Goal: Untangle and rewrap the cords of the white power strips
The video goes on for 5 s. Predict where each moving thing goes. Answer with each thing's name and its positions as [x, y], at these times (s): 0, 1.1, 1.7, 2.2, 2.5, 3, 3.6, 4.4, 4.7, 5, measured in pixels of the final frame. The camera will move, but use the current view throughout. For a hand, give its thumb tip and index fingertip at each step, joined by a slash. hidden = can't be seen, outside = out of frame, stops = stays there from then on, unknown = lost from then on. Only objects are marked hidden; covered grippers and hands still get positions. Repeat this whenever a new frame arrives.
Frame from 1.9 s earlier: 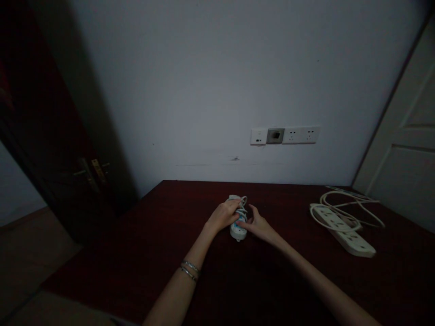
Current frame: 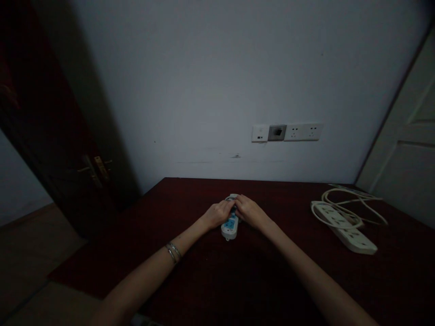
left hand: [230, 212]/[235, 203] [228, 207]/[225, 202] [231, 206]/[228, 203] [237, 222]/[231, 215] [235, 224]/[229, 217] [230, 248]/[226, 236] [220, 199]/[221, 195] [218, 205]/[224, 199] [216, 209]/[221, 200] [215, 213]/[221, 203]
right hand: [236, 209]/[232, 205] [239, 207]/[233, 205] [237, 206]/[233, 201] [234, 208]/[229, 203] [237, 206]/[231, 201] [243, 204]/[238, 198] [240, 204]/[236, 199] [244, 200]/[244, 195] stops

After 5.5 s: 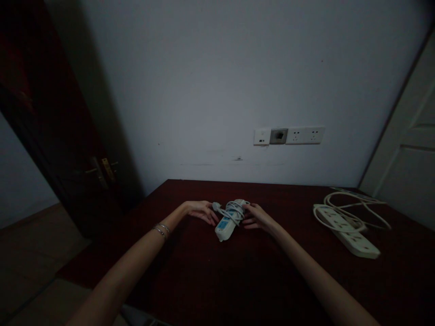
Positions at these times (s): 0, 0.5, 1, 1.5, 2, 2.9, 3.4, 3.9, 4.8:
small white power strip with blue sockets: [230, 219] [229, 219] [229, 217] [230, 210] [229, 213] [232, 210] [220, 207] [206, 200] [228, 202]
left hand: [211, 220]/[220, 213] [224, 228]/[222, 233] [231, 235]/[230, 228] [223, 216]/[225, 215] [222, 214]/[219, 211] [229, 214]/[230, 214] [213, 209]/[217, 211] [204, 200]/[205, 202] [224, 206]/[224, 208]
right hand: [243, 205]/[246, 205] [235, 206]/[237, 207] [231, 212]/[237, 204] [234, 207]/[240, 198] [233, 211]/[239, 199] [238, 208]/[240, 200] [246, 211]/[244, 202] [246, 214]/[241, 206] [250, 211]/[247, 204]

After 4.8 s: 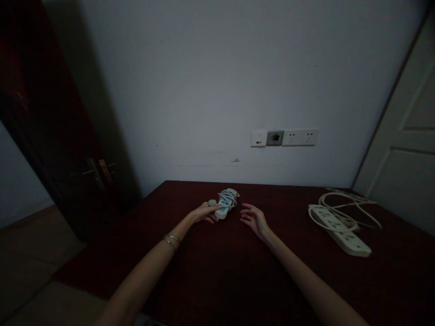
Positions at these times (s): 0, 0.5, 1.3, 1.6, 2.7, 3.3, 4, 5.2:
large off-white power strip with cord: [340, 231] [340, 231] [336, 225] [336, 225] [259, 246] [253, 254] [260, 261] [261, 262]
left hand: [221, 207]/[221, 209] [204, 190]/[200, 187] [246, 218]/[251, 217] [246, 219]/[251, 219] [242, 202]/[247, 210] [244, 213]/[246, 207] [251, 213]/[252, 224] [256, 217]/[257, 204]
right hand: [247, 212]/[244, 205] [243, 215]/[239, 209] [318, 225]/[337, 211] [324, 223]/[337, 211] [264, 259]/[256, 224] [257, 263]/[251, 238] [263, 196]/[265, 202] [305, 184]/[310, 194]

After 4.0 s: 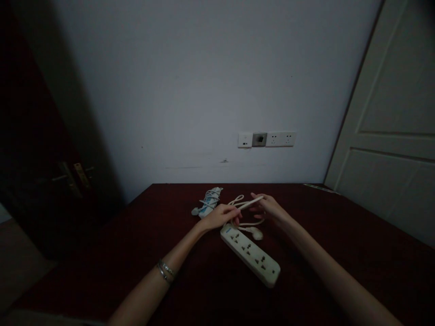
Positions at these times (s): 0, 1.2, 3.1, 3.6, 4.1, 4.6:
left hand: [240, 211]/[241, 221] [245, 214]/[245, 203] [192, 187]/[194, 191] [191, 189]/[194, 192] [196, 180]/[199, 184] [201, 183]/[202, 185]
right hand: [250, 194]/[252, 199] [285, 180]/[291, 190] unknown

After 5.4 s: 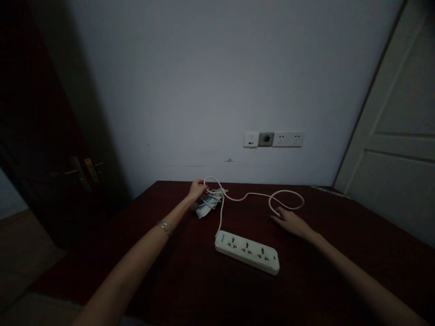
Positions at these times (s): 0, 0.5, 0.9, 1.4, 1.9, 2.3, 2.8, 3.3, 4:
large off-white power strip with cord: [247, 252] [246, 252] [247, 252] [247, 253] [254, 237] [262, 208] [257, 208] [251, 231] [321, 164]
left hand: [207, 187]/[207, 183] [213, 187]/[211, 179] [213, 184]/[215, 177] [228, 211]/[236, 213] [219, 212]/[226, 216] [229, 214]/[231, 207] [242, 216]/[244, 213] [246, 194]/[249, 194] [229, 211]/[239, 208]
right hand: [272, 217]/[276, 217] [278, 215]/[274, 210] [249, 260]/[245, 239] [246, 265]/[245, 243] [252, 246]/[250, 229] [263, 208]/[258, 200] [260, 214]/[258, 196] [265, 243]/[249, 216] [320, 177]/[333, 163]

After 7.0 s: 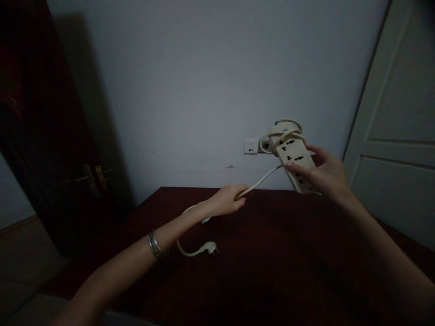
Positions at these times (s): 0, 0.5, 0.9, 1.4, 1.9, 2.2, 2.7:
large off-white power strip with cord: [295, 158] [310, 161] [258, 236] [284, 170] [284, 187] [266, 194] [250, 249]
left hand: [242, 201]/[249, 200] [205, 183]/[212, 182] [187, 140]/[194, 135] [219, 180]/[219, 180] [244, 202]/[238, 203] [240, 201]/[230, 201] [219, 151]/[214, 161]
right hand: [289, 162]/[304, 146] [308, 168]/[321, 155] [285, 233]/[258, 222] [284, 191]/[287, 161] [280, 189]/[283, 179] [272, 203]/[269, 183] [272, 262]/[246, 222]

